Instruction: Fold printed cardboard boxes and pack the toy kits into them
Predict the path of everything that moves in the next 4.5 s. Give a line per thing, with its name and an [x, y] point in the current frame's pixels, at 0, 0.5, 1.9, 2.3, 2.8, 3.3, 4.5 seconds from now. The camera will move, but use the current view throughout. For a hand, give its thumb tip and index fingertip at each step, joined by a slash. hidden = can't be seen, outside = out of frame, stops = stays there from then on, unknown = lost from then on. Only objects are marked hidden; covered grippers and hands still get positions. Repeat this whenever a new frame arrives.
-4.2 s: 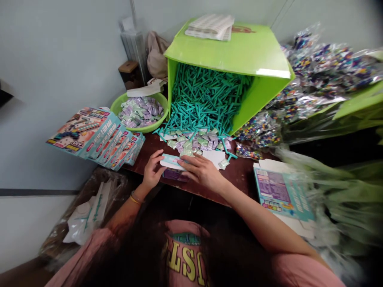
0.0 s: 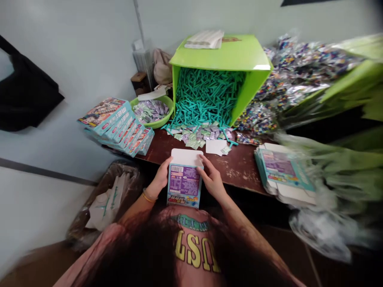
teal printed toy box: [184, 181] [186, 183] [189, 187] [175, 163] [167, 157] [172, 150] [177, 153]
small white card: [216, 147] [216, 147] [216, 147] [216, 147] [216, 147] [216, 147] [222, 138]
left hand: [172, 156]/[178, 159] [183, 162]/[183, 162] [186, 168]/[186, 164] [162, 144]/[164, 143] [191, 172]/[186, 156] [178, 150]/[181, 146] [176, 149]/[179, 147]
right hand: [197, 167]/[197, 156] [198, 163]/[194, 160] [198, 169]/[192, 167] [192, 169]/[192, 154] [218, 154]/[224, 147] [217, 170]/[211, 167] [230, 139]/[228, 140]

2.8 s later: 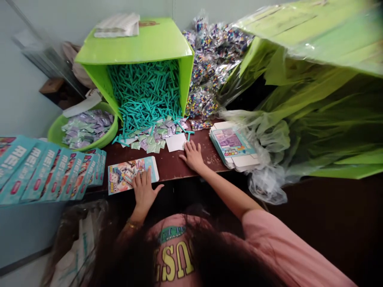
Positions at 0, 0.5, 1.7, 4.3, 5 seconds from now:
teal printed toy box: [132, 175] [132, 169] [138, 169] [128, 165] [128, 165]
bag of colorful beads with black pegboard: [201, 124] [201, 124] [201, 124] hidden [154, 163]
left hand: [160, 183]/[150, 169] [131, 174]/[134, 166] [126, 177]/[132, 169] unknown
right hand: [180, 152]/[183, 143] [182, 172]/[176, 172] [180, 142]/[179, 143] [168, 104]/[169, 105] [159, 161]/[162, 163]

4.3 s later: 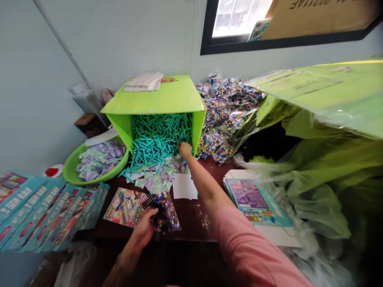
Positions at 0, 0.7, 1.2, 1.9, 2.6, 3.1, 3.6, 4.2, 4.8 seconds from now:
teal printed toy box: [127, 207] [127, 207] [127, 207] [127, 207] [125, 203] [136, 209] [135, 212] [151, 211] [147, 211]
bag of colorful beads with black pegboard: hidden [144, 216] [139, 225] [157, 227] [161, 224] [152, 227] [131, 232] [135, 225] hidden
teal toy hammer: hidden [153, 201] [150, 213] [160, 218] [164, 212] hidden hidden hidden hidden
right hand: [179, 144]/[180, 144] [158, 216]/[161, 219] [156, 228]/[160, 231] [169, 226]/[165, 211] [169, 221]/[167, 205] [149, 215]/[146, 205] [154, 208]/[153, 192] [162, 201]/[158, 197] [151, 213]/[143, 202]

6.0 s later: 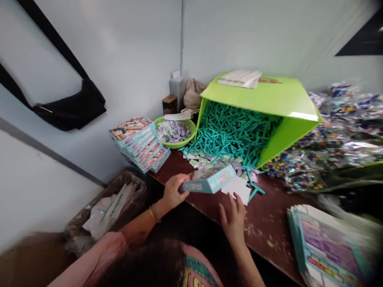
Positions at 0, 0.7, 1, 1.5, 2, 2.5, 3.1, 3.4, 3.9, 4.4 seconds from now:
teal printed toy box: [208, 179] [175, 168] stops
teal printed toy box: [332, 251] [332, 251] [344, 255] [229, 209] [207, 202] [192, 207] [196, 217] [198, 219] [199, 217] [209, 190]
left hand: [188, 189]/[190, 177] [195, 194]/[197, 183] [213, 213]/[217, 208] [226, 214]/[225, 205] [199, 185]/[187, 167] [181, 184]/[182, 178] [191, 192]/[195, 187] [190, 196]/[195, 194] [190, 196]/[194, 198] [204, 198]/[204, 183]
right hand: [222, 204]/[231, 192] [266, 198]/[279, 194] [292, 241]/[297, 229] [233, 239]/[235, 223] [217, 198]/[214, 190] [207, 204]/[205, 193] [202, 195]/[196, 192] [206, 203]/[197, 197] [211, 209]/[209, 200] [214, 183]/[215, 175]

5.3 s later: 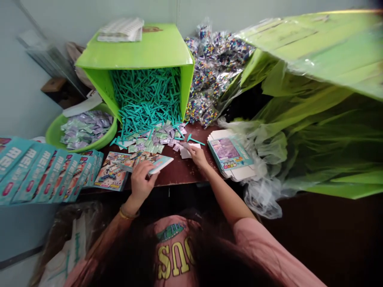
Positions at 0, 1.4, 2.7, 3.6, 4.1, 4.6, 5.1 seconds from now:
teal toy hammer: [195, 140] [195, 140] [161, 151] hidden hidden hidden hidden
bag of colorful beads with black pegboard: hidden hidden hidden [155, 154] [156, 156] [158, 159] [164, 161]
small white card: [189, 150] [163, 164] hidden hidden hidden hidden hidden
left hand: [155, 170]/[156, 168] [140, 165]/[147, 161] [162, 145]/[165, 142] [150, 147]/[151, 147] unknown
right hand: [187, 146]/[185, 148] [168, 173]/[161, 171] unknown

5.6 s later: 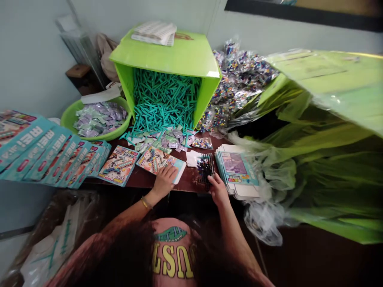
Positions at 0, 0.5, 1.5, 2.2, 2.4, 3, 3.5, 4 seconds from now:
teal printed toy box: [161, 163] [155, 154] hidden [152, 163] [154, 163] [150, 163] [150, 169] [155, 168]
teal toy hammer: hidden hidden [178, 160] [184, 150] [174, 186] [154, 206] [139, 182] [143, 172]
bag of colorful beads with black pegboard: [176, 166] [179, 169] hidden [155, 164] [155, 161] [151, 163] [154, 164] [158, 165]
left hand: [175, 180]/[180, 168] [166, 165]/[168, 157] unknown

